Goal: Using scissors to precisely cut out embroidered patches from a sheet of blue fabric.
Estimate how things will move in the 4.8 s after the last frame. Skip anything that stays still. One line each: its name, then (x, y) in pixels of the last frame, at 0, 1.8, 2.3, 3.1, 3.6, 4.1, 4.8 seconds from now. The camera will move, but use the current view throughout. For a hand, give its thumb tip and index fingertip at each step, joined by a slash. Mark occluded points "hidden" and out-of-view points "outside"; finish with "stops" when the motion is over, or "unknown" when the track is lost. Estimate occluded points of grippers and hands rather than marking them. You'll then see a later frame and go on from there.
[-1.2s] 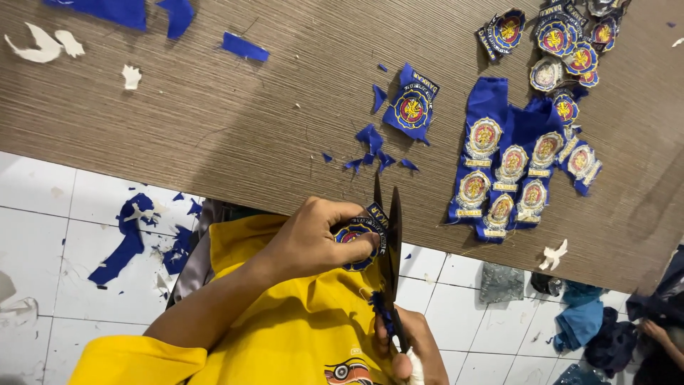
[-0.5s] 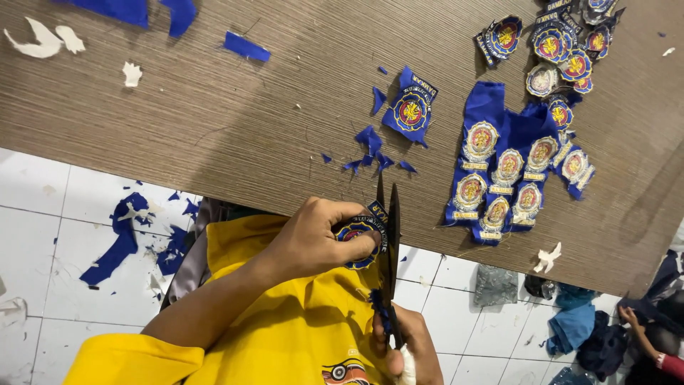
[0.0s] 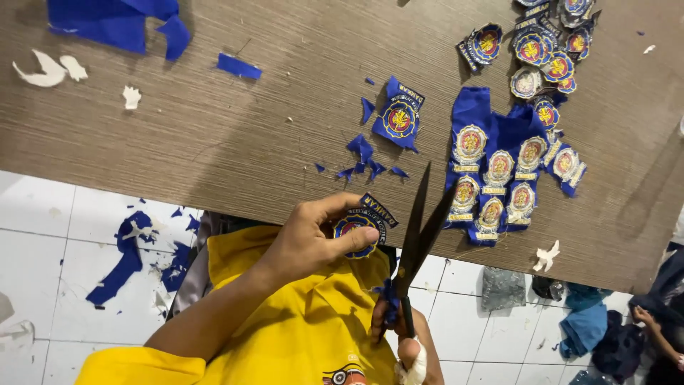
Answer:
large black scissors: (404, 276) hidden hidden (397, 220) (395, 221) (386, 224) (389, 223)
trimmed embroidered patch: (359, 231) outside stops
embroidered patch with blue fabric border: (399, 117) (412, 99) (440, 81) (421, 98) (424, 100) (437, 89) (439, 108)
left hand: (374, 234)/(371, 210) (407, 111)/(425, 81) (407, 76)/(431, 80) (422, 104)/(418, 115) (422, 126)/(425, 101) (421, 127)/(420, 111) (414, 116)/(419, 108)

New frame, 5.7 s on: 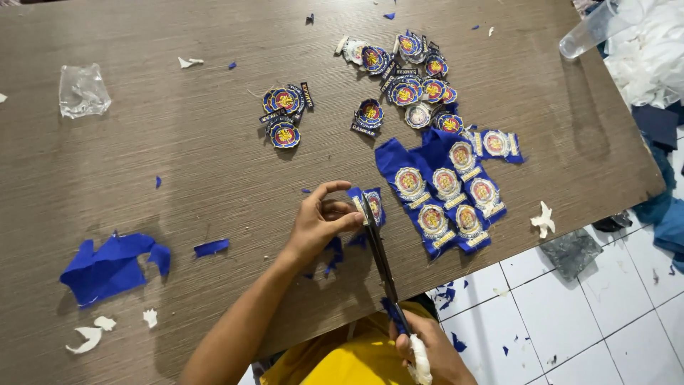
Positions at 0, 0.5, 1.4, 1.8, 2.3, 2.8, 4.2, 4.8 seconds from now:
left hand: (361, 218)/(352, 188) (358, 214)/(347, 180) (358, 216)/(346, 181) (361, 220)/(348, 185) (360, 219)/(348, 185) (361, 219)/(353, 188) (354, 222)/(354, 222) (360, 223)/(352, 214)
right hand: (391, 325)/(391, 337) (388, 317)/(390, 331) (394, 328)/(392, 340) (388, 320)/(390, 333) (391, 323)/(393, 337) (390, 322)/(390, 337) (409, 323)/(390, 329) (406, 337)/(389, 335)

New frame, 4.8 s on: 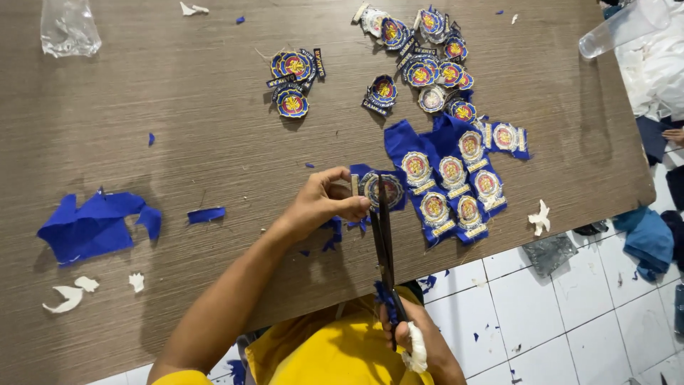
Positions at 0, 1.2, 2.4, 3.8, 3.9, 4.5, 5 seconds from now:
embroidered patch with blue fabric border: (379, 190) (385, 201) (382, 188) (366, 201) (363, 202) (372, 218) (369, 218)
left hand: (367, 204)/(358, 194) (369, 210)/(344, 195) (376, 209)/(357, 208) (369, 205)/(338, 216) (370, 201)/(373, 197) (377, 217)/(376, 222) (376, 215)/(375, 218)
right hand: (401, 321)/(381, 318) (400, 322)/(385, 320) (402, 318)/(386, 314) (389, 313)/(386, 315) stops

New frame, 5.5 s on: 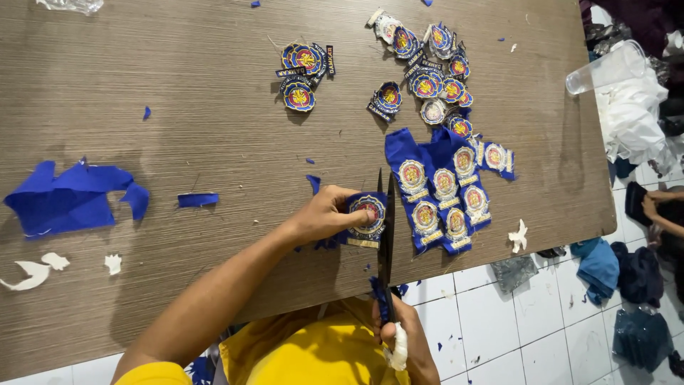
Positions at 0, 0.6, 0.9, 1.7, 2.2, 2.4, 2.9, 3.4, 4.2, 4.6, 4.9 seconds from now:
large black scissors: (384, 264) (383, 262) (382, 263) (387, 259) (386, 262) (386, 262) (390, 259) (394, 277) (395, 268) stops
embroidered patch with blue fabric border: (367, 217) (365, 217) (363, 217) (378, 227) (377, 229) (375, 229) (377, 222) (369, 192) (369, 205) (370, 205) (371, 211)
left hand: (374, 215)/(369, 221) (373, 215)/(364, 224) (371, 214)/(362, 222) (383, 225)/(383, 232) (382, 227)/(383, 234) (382, 229)/(383, 237) (382, 236)/(383, 225) (372, 204)/(366, 188) (375, 212)/(371, 203) (374, 213)/(371, 203) (376, 219)/(377, 213)
right hand: (391, 325)/(377, 322) (386, 320)/(375, 321) (385, 311)/(375, 320) (379, 313)/(371, 315) (390, 322)/(371, 314) (390, 320)/(373, 315) (378, 297)/(372, 308) (413, 341)/(391, 338) (407, 325)/(392, 325) (403, 324)/(395, 326) (409, 329)/(390, 321)

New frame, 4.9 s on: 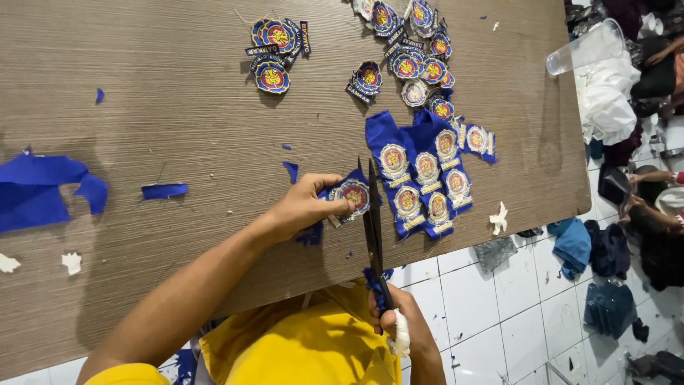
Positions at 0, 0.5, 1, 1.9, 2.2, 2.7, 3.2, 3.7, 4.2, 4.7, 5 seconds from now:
left hand: (355, 206)/(357, 199) (355, 207)/(358, 204) (354, 209)/(358, 205) (362, 212)/(364, 211) (360, 212)/(361, 211) (361, 209)/(364, 209) (359, 212)/(364, 208) (362, 207)/(360, 206) (360, 207)/(357, 210) (359, 205)/(355, 208) (361, 208)/(361, 210)
right hand: (391, 316)/(372, 308) (392, 314)/(372, 306) (390, 315)/(371, 306) (387, 311)/(367, 301) (377, 285)/(370, 300) (383, 302)/(368, 295) (384, 297)/(375, 302) (388, 309)/(380, 311) (394, 321)/(375, 308) (394, 317)/(375, 307) (390, 314)/(371, 303)

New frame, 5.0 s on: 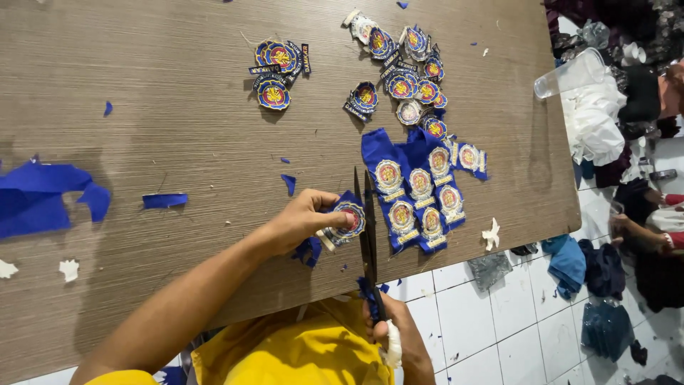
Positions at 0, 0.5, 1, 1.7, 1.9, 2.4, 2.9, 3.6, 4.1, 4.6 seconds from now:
large black scissors: (369, 263) (366, 258) (366, 264) (362, 262) (361, 258) (360, 254) (360, 253) (360, 254) (359, 252) (378, 255)
embroidered patch with blue fabric border: (344, 220) (341, 217) (337, 218) (332, 218) (333, 217) (340, 216) (340, 217) (341, 220) (339, 220) (333, 200)
left hand: (355, 221)/(355, 222) (352, 218)/(353, 222) (347, 221)/(342, 228) (346, 219)/(338, 228) (347, 219)/(340, 227) (351, 213)/(351, 218) (350, 215)/(348, 223) (352, 217)/(351, 228) (351, 216)/(351, 226) (344, 211)/(335, 196)
right hand: (383, 326)/(365, 316) (372, 306)/(366, 315) (375, 321)/(369, 320) (375, 319)/(361, 315) (367, 311)/(358, 310) (357, 310)/(356, 311) (349, 310)/(354, 309) (364, 319)/(350, 311) (353, 313)/(352, 311) (367, 291)/(360, 299)

